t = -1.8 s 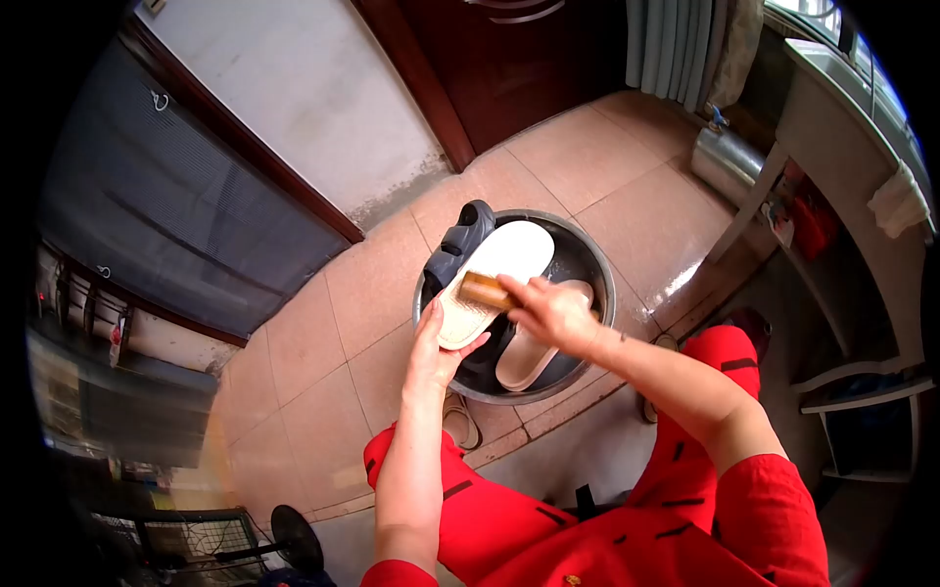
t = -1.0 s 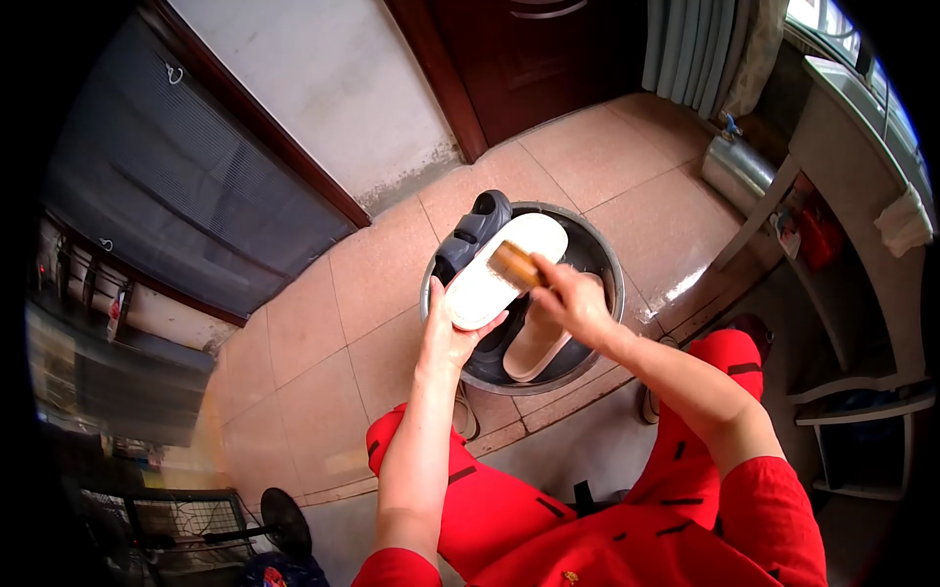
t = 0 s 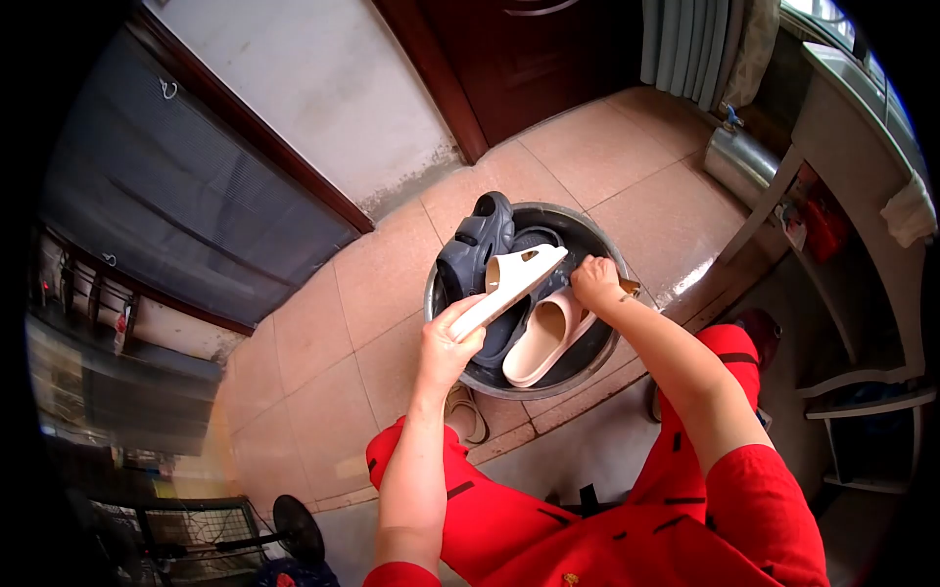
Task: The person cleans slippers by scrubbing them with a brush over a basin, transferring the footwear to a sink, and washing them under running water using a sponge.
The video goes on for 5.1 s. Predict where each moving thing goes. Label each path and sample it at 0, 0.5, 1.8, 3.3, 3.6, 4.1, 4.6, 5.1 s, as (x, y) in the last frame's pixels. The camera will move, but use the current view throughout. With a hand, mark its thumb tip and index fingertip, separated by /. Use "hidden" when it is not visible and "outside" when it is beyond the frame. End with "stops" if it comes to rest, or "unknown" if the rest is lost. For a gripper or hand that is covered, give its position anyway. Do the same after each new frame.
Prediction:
wooden scrub brush: (623, 285) (573, 231) (545, 232) (575, 234) (604, 194) (581, 211) (563, 220) (564, 229)
cream slipper: (507, 288) (478, 282) (500, 284) (495, 267) (502, 272) (548, 342) stops
cream slipper: (546, 336) (546, 336) (546, 336) (546, 310) (563, 276) (546, 287) (491, 268) (486, 269)
left hand: (483, 332)/(485, 300) (467, 324)/(461, 291) (493, 325)/(487, 295) (480, 337)/(478, 288) (486, 338)/(495, 296) (530, 339)/(523, 309) (475, 316)/(458, 273) (473, 315)/(453, 273)
right hand: (584, 279)/(585, 275) (578, 255)/(578, 218) (566, 255)/(552, 220) (587, 263)/(594, 240) (610, 228)/(619, 204) (588, 246)/(596, 224) (554, 242)/(580, 212) (579, 293)/(583, 293)

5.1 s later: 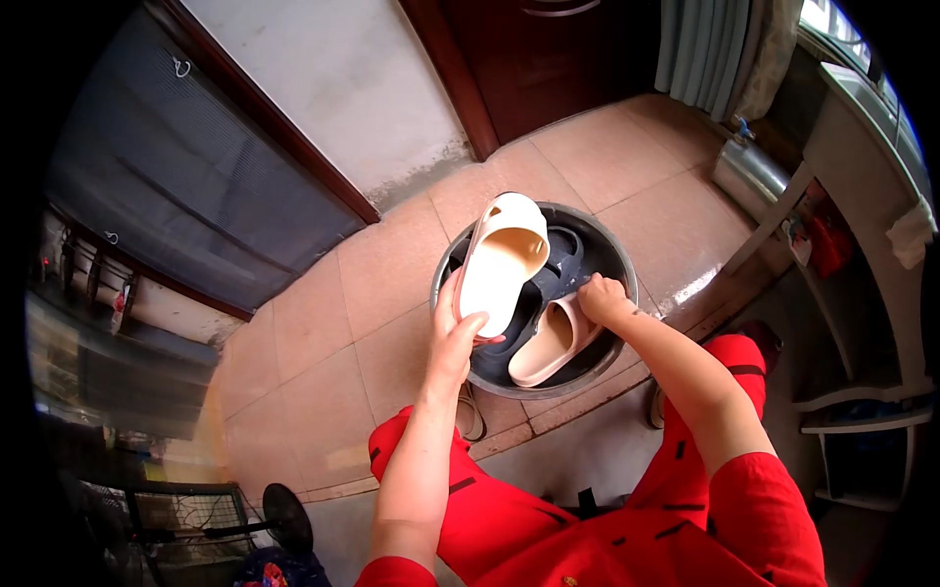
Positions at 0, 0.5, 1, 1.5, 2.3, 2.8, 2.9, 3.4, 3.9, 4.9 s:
wooden scrub brush: (579, 229) (580, 239) (536, 254) (566, 279) (635, 287) (588, 220) (577, 220) (537, 251) (583, 211) (561, 237)
cream slipper: (501, 264) (502, 263) (511, 256) (547, 250) (512, 255) (517, 258) (522, 259) (517, 264) (522, 259) (519, 270)
left hand: (484, 310)/(465, 267) (488, 302)/(475, 265) (478, 284)/(487, 262) (546, 322)/(523, 274) (474, 301)/(467, 277) (480, 297)/(475, 275) (485, 299)/(482, 277) (488, 297)/(485, 275) (482, 301)/(476, 278) (483, 307)/(478, 286)
right hand: (587, 294)/(591, 295) (603, 264)/(597, 238) (554, 278)/(551, 245) (564, 246)/(555, 255) (593, 291)/(595, 289) (605, 247)/(601, 212) (595, 247)/(593, 211) (561, 278)/(554, 237) (593, 226)/(595, 201) (576, 259)/(574, 225)

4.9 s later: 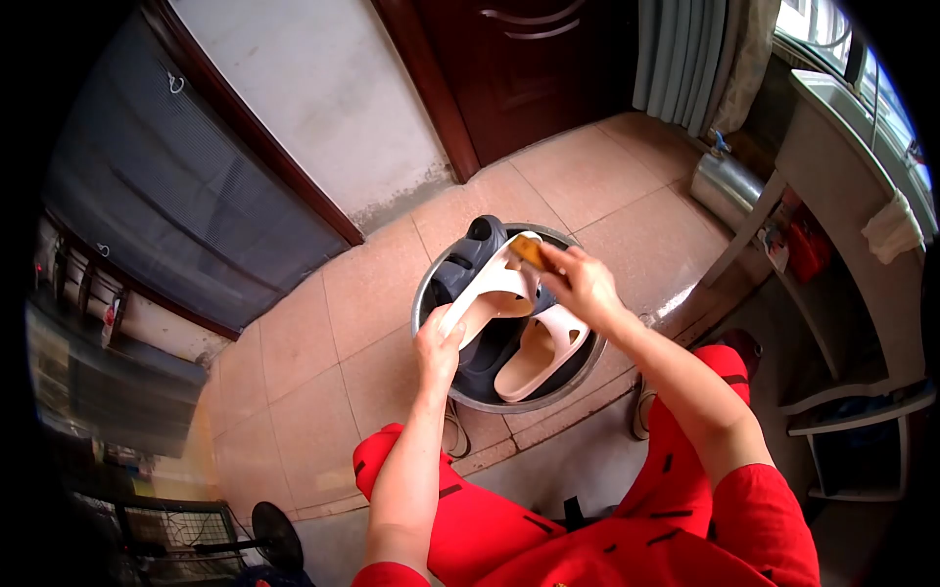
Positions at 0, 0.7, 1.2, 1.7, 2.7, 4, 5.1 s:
wooden scrub brush: (535, 257) (539, 251) (562, 232) (620, 302) (490, 300) (621, 296) (468, 340)
left hand: (461, 325)/(456, 305) (463, 324)/(458, 305) (458, 321)/(455, 303) (447, 324)/(449, 305) (458, 319)/(478, 309) (444, 322)/(457, 313) (423, 304)/(466, 291)
right hand: (549, 277)/(547, 245) (553, 271)/(552, 240) (570, 250)/(573, 224) (575, 304)/(577, 303) (519, 320)/(504, 285) (580, 291)/(581, 286) (491, 362)/(477, 326)

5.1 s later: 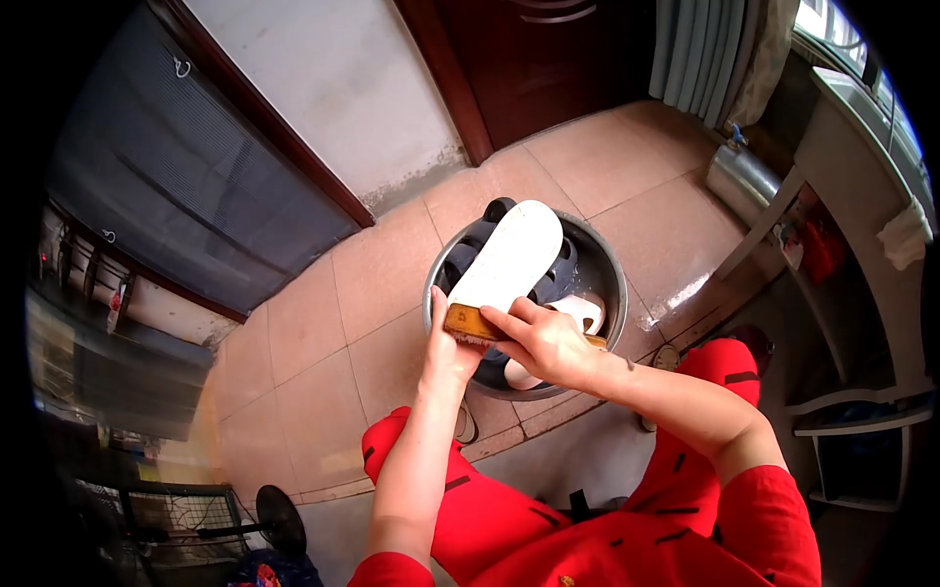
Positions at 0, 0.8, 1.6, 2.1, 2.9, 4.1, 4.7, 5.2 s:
wooden scrub brush: (482, 326) (582, 264) hidden hidden (487, 276) (543, 229) (547, 300) (566, 268)
cream slipper: (508, 263) (499, 262) (504, 322) stops
dark gray slipper: (473, 247) hidden (489, 262) (485, 257) (507, 244) (499, 291) (513, 252) (509, 278)
left hand: (435, 287)/(479, 276) (449, 298)/(457, 272) (491, 310)/(470, 279) (491, 322)/(487, 301) (504, 292)/(504, 275) (466, 287)/(470, 269) (492, 299)/(484, 263) (470, 302)/(476, 288)
right hand: (504, 349)/(491, 312) (587, 285)/(588, 261) (591, 306)/(595, 296) (573, 292)/(575, 282) (521, 300)/(508, 262) (560, 259)/(557, 218) (525, 272)/(519, 278) (584, 296)/(575, 270)

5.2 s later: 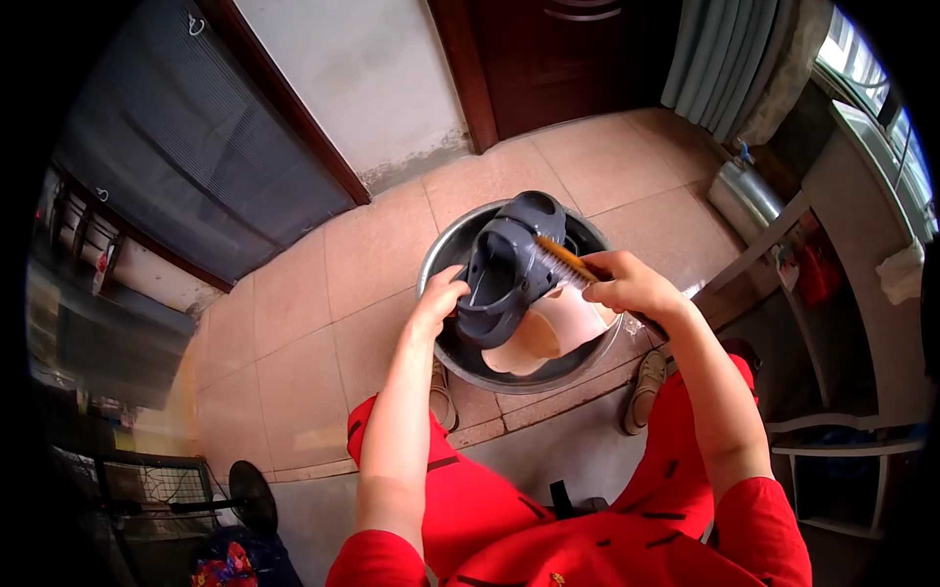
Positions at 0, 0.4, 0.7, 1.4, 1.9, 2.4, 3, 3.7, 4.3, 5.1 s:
wooden scrub brush: (571, 264) (560, 293) (552, 283) (566, 317) (576, 341) (602, 266) (587, 269) (539, 256) (534, 265) (598, 246)
cream slipper: (546, 330) (546, 330) (546, 330) (531, 332) (528, 339) (558, 327) (563, 334) (568, 341) (548, 330) (521, 314)
dark gray slipper: (508, 269) (502, 267) (502, 271) (510, 275) (516, 268) (529, 273) (541, 297) (526, 307) (522, 308) (552, 283)
dark gray slipper: hidden hidden hidden (553, 260) (478, 244) (488, 236) (472, 268) (478, 272) (477, 276) (464, 255)
left hand: (468, 290)/(474, 276) (480, 262)/(482, 255) (498, 295)/(487, 273) (499, 300)/(477, 263) (489, 285)/(464, 228) (481, 287)/(461, 224) (512, 311)/(491, 265) (483, 291)/(448, 261) (482, 292)/(453, 259) (442, 258)/(453, 247)
right hand: (588, 294)/(579, 267) (552, 321)/(579, 300) (535, 319)/(568, 286) (546, 307)/(558, 287) (547, 301)/(566, 279) (584, 284)/(590, 273) (552, 272)/(581, 265) (535, 299)/(557, 263) (531, 297)/(549, 266) (576, 263)/(586, 251)

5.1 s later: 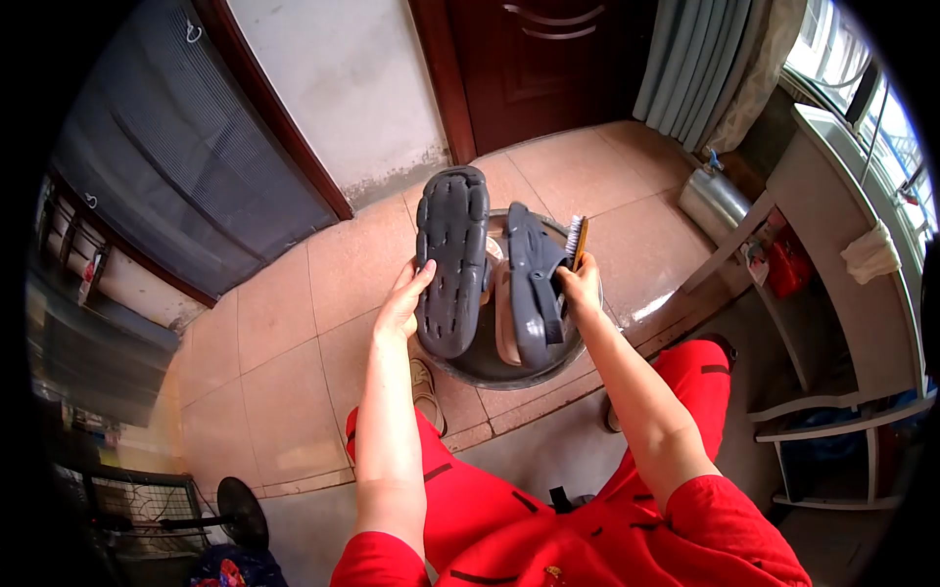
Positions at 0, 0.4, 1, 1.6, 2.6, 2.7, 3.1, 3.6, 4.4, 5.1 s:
wooden scrub brush: (576, 249) (544, 276) (575, 273) (554, 283) (556, 272) (557, 264) (556, 262) (542, 271) (547, 273) (548, 263)
dark gray slipper: (533, 286) (506, 290) (550, 314) (525, 311) (534, 299) (533, 297) (530, 308) (528, 318) (531, 315) (532, 306)
dark gray slipper: (451, 261) (446, 266) (499, 269) (477, 287) (488, 278) (487, 274) (479, 290) (482, 299) (488, 298) (489, 294)
left hand: (433, 262)/(440, 254) (422, 265)/(438, 266) (489, 270)/(485, 255) (481, 278)/(442, 269) (491, 274)/(456, 235) (487, 268)/(453, 237) (477, 277)/(446, 265) (485, 278)/(446, 268) (489, 274)/(445, 265) (489, 272)/(456, 254)
right hand: (556, 266)/(565, 255) (524, 285)/(534, 283) (546, 280)/(585, 266) (525, 304)/(554, 289) (528, 285)/(553, 281) (530, 276)/(558, 273) (532, 281)/(566, 271) (522, 294)/(552, 282) (524, 292)/(553, 279) (522, 277)/(534, 276)

